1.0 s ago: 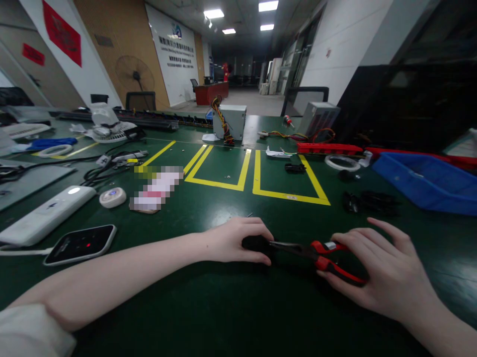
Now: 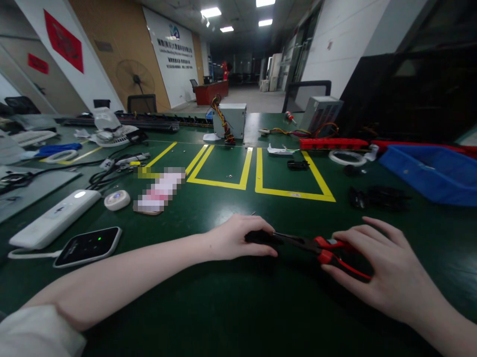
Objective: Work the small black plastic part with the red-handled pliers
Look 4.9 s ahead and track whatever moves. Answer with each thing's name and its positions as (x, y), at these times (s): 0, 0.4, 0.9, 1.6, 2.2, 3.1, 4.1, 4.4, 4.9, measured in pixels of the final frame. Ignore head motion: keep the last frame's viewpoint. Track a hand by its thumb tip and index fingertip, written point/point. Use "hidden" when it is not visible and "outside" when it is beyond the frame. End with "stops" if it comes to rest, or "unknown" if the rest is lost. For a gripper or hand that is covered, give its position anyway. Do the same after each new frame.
red-handled needle-nose pliers: (323, 250) (325, 248) (326, 249) (331, 265) (340, 262) (373, 239) (386, 276) (395, 277) (381, 272)
small black plastic part: (261, 239) (258, 235) (263, 243) (286, 257) stops
left hand: (275, 256)/(276, 239) (275, 252)/(276, 237) (271, 261)/(276, 243) (353, 267)/(357, 249) (358, 267)/(354, 256) (389, 247)/(386, 238) (397, 266)/(394, 255) (452, 300)/(435, 270) (398, 283)/(398, 269)
right hand: (325, 262)/(330, 240) (328, 256)/(336, 235) (331, 253)/(338, 232) (332, 264)/(343, 236) (339, 264)/(350, 237) (400, 261)/(419, 221) (357, 267)/(424, 221) (381, 266)/(451, 227) (374, 269)/(409, 222)

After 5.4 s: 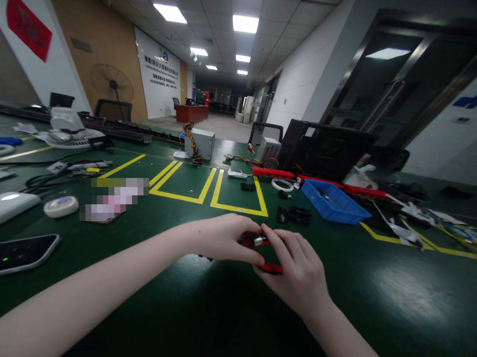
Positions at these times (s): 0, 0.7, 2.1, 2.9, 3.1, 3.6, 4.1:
red-handled needle-nose pliers: (253, 248) (257, 237) (243, 246) (243, 250) (239, 247) stops
left hand: (266, 261)/(263, 246) (246, 249)/(248, 229) (260, 251)/(261, 245) (265, 265)/(265, 247) (263, 262)/(262, 243) (261, 257)/(259, 257) (262, 255)/(258, 260)
right hand: (261, 252)/(262, 224) (253, 249)/(268, 225) (244, 258)/(257, 222) (257, 257)/(255, 235) (255, 256)/(252, 230) (242, 265)/(245, 237) (250, 265)/(256, 232)

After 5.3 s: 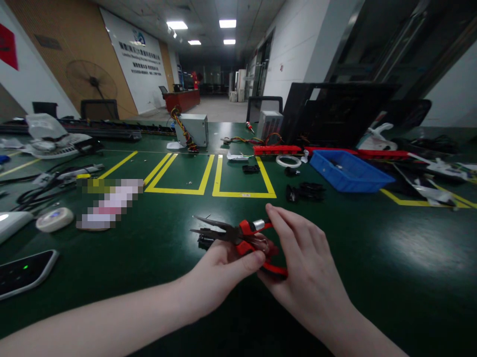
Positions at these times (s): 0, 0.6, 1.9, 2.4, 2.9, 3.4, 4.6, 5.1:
red-handled needle-nose pliers: (244, 238) (243, 244) (255, 256) (247, 241) (251, 246) (240, 236) (245, 244) (272, 241)
left hand: (273, 250)/(274, 241) (269, 255)/(272, 254) (277, 272)/(282, 260) (253, 242)/(266, 257) (252, 244)/(266, 262) (242, 247)/(254, 237) (260, 260)/(260, 242) (223, 258)/(240, 250)
right hand: (265, 251)/(268, 207) (264, 252)/(263, 214) (273, 254)/(265, 228) (249, 251)/(245, 243) (249, 262)/(247, 251) (245, 272)/(253, 224) (270, 245)/(260, 221) (270, 251)/(280, 223)

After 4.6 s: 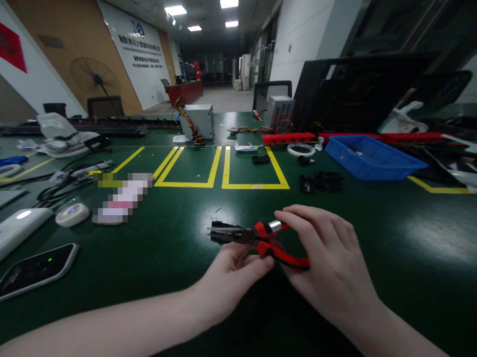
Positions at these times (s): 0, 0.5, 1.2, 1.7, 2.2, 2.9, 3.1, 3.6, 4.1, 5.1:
red-handled needle-nose pliers: (262, 239) (292, 236) (253, 222) (245, 223) (251, 233) (239, 226) (239, 225) (244, 226) (252, 229) (274, 226)
left hand: (280, 256)/(278, 237) (238, 253)/(256, 245) (261, 221)/(272, 223) (261, 224)/(266, 230) (265, 258)/(267, 243) (255, 230)/(254, 231) (243, 215)/(253, 235) (261, 237)/(259, 231) (264, 245)/(271, 234) (227, 247)/(234, 246)
right hand: (289, 240)/(278, 214) (289, 246)/(301, 216) (269, 233)/(263, 211) (275, 227)/(258, 213) (283, 227)/(266, 215) (270, 255)/(260, 232) (269, 250)/(260, 231) (275, 237)/(264, 225) (274, 242)/(270, 215) (279, 234)/(279, 209)

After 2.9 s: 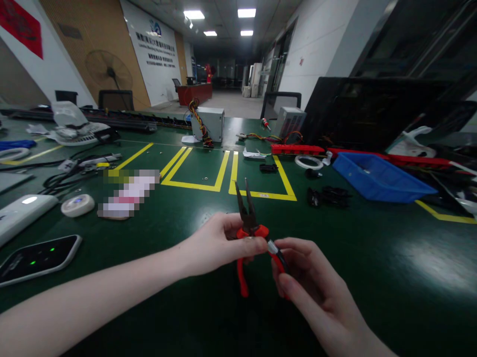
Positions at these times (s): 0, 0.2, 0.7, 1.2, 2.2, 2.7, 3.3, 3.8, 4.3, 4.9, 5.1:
red-handled needle-nose pliers: (253, 237) (253, 236) (257, 237) (265, 241) (283, 239) (284, 240) (280, 243) stops
left hand: (273, 244)/(268, 244) (263, 228)/(266, 247) (277, 251)/(272, 244) (278, 259)/(284, 248) (235, 256)/(241, 256) (227, 242)/(239, 223) (226, 246)/(238, 237) (226, 246)/(238, 238) (230, 248)/(237, 232) (239, 253)/(245, 229) (238, 254)/(246, 230)
right hand: (283, 270)/(273, 245) (283, 265)/(273, 244) (290, 253)/(277, 238) (287, 257)/(283, 228) (288, 248)/(290, 222) (285, 248)/(286, 224) (279, 255)/(283, 231) (275, 256)/(282, 236) (280, 252)/(283, 236) (273, 257)/(280, 235) (274, 256)/(279, 234)

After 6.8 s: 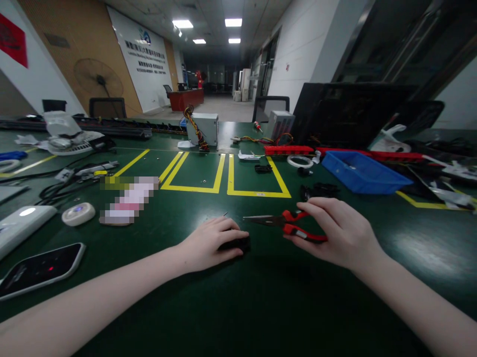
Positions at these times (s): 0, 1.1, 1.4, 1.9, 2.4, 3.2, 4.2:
red-handled needle-nose pliers: (288, 223) (279, 233) (282, 237) (280, 236) (285, 231) (281, 232) (279, 234)
small black plastic part: (235, 244) (240, 244) (240, 244) (240, 244) (235, 238) (232, 238) (232, 234)
left hand: (239, 251)/(252, 235) (295, 250)/(293, 240) (299, 253)/(296, 242) (298, 248)/(294, 232) (241, 245)/(246, 223) (235, 244)/(245, 234) (236, 240)/(245, 225)
right hand: (292, 230)/(295, 206) (280, 244)/(281, 216) (281, 248)/(284, 218) (284, 248)/(292, 222) (289, 236)/(294, 212) (283, 240)/(285, 218) (281, 244)/(283, 223)

